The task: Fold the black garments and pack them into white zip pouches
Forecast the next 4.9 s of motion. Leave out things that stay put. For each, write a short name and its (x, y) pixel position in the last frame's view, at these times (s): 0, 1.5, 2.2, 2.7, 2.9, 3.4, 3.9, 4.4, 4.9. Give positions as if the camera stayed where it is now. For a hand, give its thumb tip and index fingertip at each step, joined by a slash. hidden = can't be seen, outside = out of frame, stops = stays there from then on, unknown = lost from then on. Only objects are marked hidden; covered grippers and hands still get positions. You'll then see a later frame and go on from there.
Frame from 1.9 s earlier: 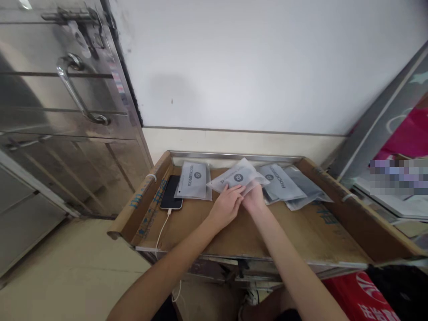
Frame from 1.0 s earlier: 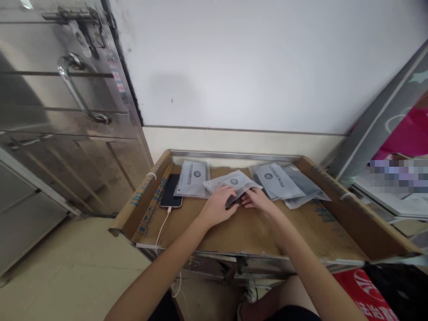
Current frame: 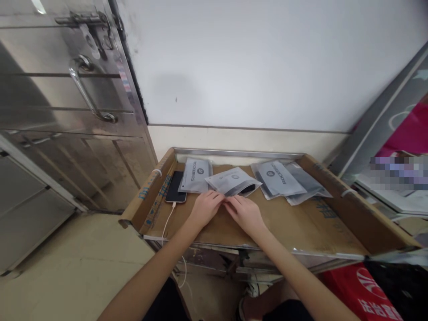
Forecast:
white zip pouch with logo, packed with a black garment: (233, 182) (209, 176) (215, 174) stops
white zip pouch with logo: (280, 178) (280, 178) (257, 187) (249, 184) (257, 188) (273, 198) (260, 197) (265, 196) (262, 180)
black garment: hidden hidden hidden hidden hidden (274, 199) (259, 198) (248, 208) (230, 203)
left hand: (223, 201)/(225, 200) (219, 196)/(224, 189) (241, 198)/(248, 190) (242, 200)/(248, 198) (240, 197)/(246, 194) (227, 184)/(230, 181) (244, 205)/(248, 199) (244, 208)/(247, 199) (219, 206)/(223, 191)
right hand: (229, 203)/(226, 203) (248, 184)/(244, 175) (259, 199)/(253, 193) (253, 204)/(249, 200) (259, 204)/(253, 201) (305, 206)/(308, 202) (288, 208)/(289, 203) (264, 218)/(259, 212) (275, 198)/(274, 191)

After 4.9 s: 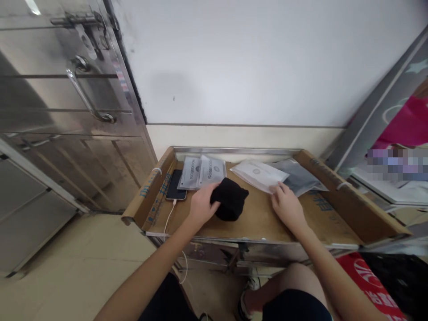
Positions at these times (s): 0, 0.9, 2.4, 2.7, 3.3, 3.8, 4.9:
white zip pouch with logo: (259, 176) (270, 186) stops
black garment: (229, 199) (238, 218) (247, 211) (249, 211) (249, 210) (249, 214) (243, 205)
left hand: (219, 203)/(222, 188) (204, 192)/(206, 178) (246, 210)/(251, 201) (228, 190)/(229, 180) (224, 174)/(222, 160) (206, 210)/(218, 194) (209, 206)/(199, 189)
right hand: (273, 193)/(272, 187) (275, 204)/(273, 197) (258, 194)/(256, 179) (264, 184)/(259, 173) (261, 178)/(257, 174) (284, 213)/(271, 203) (228, 220)/(239, 195)

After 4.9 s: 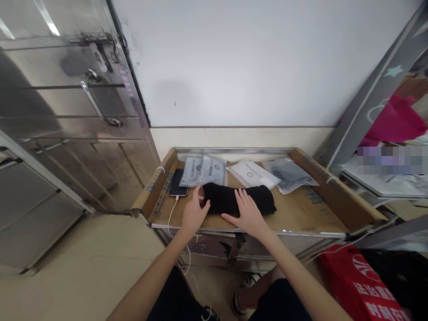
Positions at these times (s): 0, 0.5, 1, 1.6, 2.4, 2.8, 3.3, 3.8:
white zip pouch with logo: (253, 175) (253, 175) (253, 175) (253, 175) (253, 175) (253, 175) (254, 177) (262, 176)
black garment: (239, 199) (233, 202) (261, 200) (254, 204) (251, 230) (230, 217) (225, 200) (223, 200)
left hand: (208, 200)/(199, 185) (210, 194)/(195, 181) (265, 191)/(250, 167) (273, 219)/(262, 194) (236, 246)/(225, 218) (234, 227)/(228, 218) (220, 197)/(220, 193) (216, 197)/(217, 191)
right hand: (225, 212)/(236, 190) (225, 213)/(232, 195) (222, 208)/(229, 194) (228, 228)/(229, 217) (263, 234)/(261, 228) (237, 226)/(235, 217) (243, 183)/(245, 179) (250, 179)/(250, 180)

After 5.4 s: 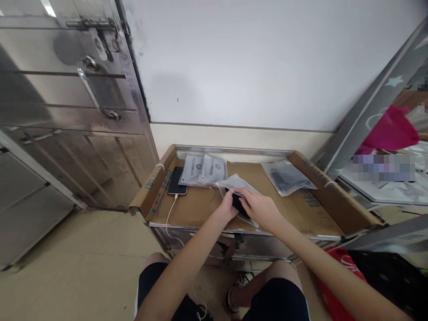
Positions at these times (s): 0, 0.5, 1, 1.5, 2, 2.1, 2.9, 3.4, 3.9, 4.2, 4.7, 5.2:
white zip pouch with logo: (242, 192) (246, 189) (243, 177) (245, 175) (245, 176) (243, 177) (242, 170) (233, 168) (237, 170) stops
frosted white zip pouch: (288, 176) (288, 176) (288, 176) (288, 176) (288, 176) (288, 176) (288, 176) (288, 176) (288, 176) (281, 177) (258, 199) (269, 209)
black garment: (286, 175) (286, 175) (286, 175) (286, 175) (286, 175) (286, 175) (286, 175) (286, 175) (286, 175) (281, 177) (257, 200) (267, 209)
left hand: (240, 187)/(241, 187) (221, 197)/(224, 192) (223, 195)/(226, 194) (229, 192)/(232, 191) (228, 192)/(231, 192) (225, 191)/(230, 191) (237, 202)/(241, 197) (226, 193)/(231, 183) (225, 193)/(231, 183) (226, 192)/(231, 182) (243, 215)/(251, 212) (241, 212)/(251, 208)
right hand: (242, 202)/(236, 194) (243, 201)/(240, 187) (253, 188)/(250, 182) (237, 195)/(231, 191) (248, 196)/(245, 195) (261, 194)/(259, 194) (248, 181)/(250, 173) (243, 186)/(242, 177) (295, 199)/(290, 189) (280, 190)/(276, 187) (257, 221)/(250, 213) (262, 227)/(253, 218)

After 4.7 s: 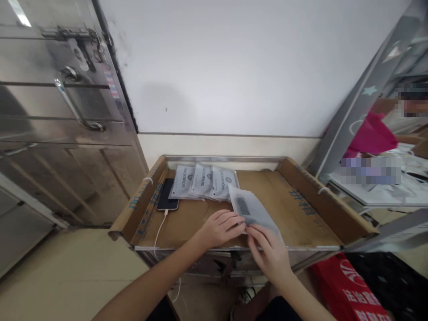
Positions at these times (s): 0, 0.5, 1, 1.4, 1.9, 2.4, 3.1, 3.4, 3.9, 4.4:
frosted white zip pouch: (253, 212) (264, 224) (275, 242) (284, 228) (287, 233) (277, 224) (300, 200) (281, 194) stops
black garment: (251, 213) (262, 224) (273, 241) (280, 229) (263, 226) (255, 231) (230, 191) (217, 211) (231, 219) (243, 226)
left hand: (238, 230)/(245, 227) (235, 227)/(246, 222) (233, 210)/(236, 206) (248, 230)/(260, 225) (265, 238)/(261, 209) (248, 233)/(260, 220) (215, 189)/(221, 185) (210, 200)/(208, 192) (224, 207)/(227, 202) (206, 213)/(213, 197)
right hand: (253, 237)/(245, 229) (259, 243)/(249, 234) (291, 269)/(291, 264) (307, 248)/(313, 243) (286, 251)/(281, 243) (292, 239)/(284, 226) (324, 210)/(325, 211) (307, 215)/(301, 207) (238, 210)/(236, 199) (269, 218)/(261, 203)

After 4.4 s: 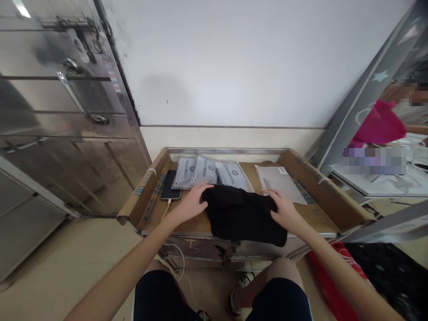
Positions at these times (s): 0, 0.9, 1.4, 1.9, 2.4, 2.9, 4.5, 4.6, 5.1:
black garment: (243, 214) (243, 204) (240, 203) (240, 206) (239, 207) (241, 215) (236, 205) (234, 203) (239, 198)
left hand: (207, 202)/(215, 187) (214, 161)/(219, 155) (225, 196)/(224, 188) (214, 186)/(216, 179) (219, 172)/(212, 160) (199, 204)/(214, 192) (210, 204)/(201, 184) (209, 203)/(196, 183) (226, 187)/(214, 170)
right hand: (269, 207)/(261, 193) (264, 175)/(263, 169) (230, 200)/(232, 185) (218, 214)/(223, 193) (260, 181)/(259, 179) (272, 211)/(278, 209) (270, 204)/(268, 197) (263, 203)/(261, 192) (218, 217)/(227, 194)

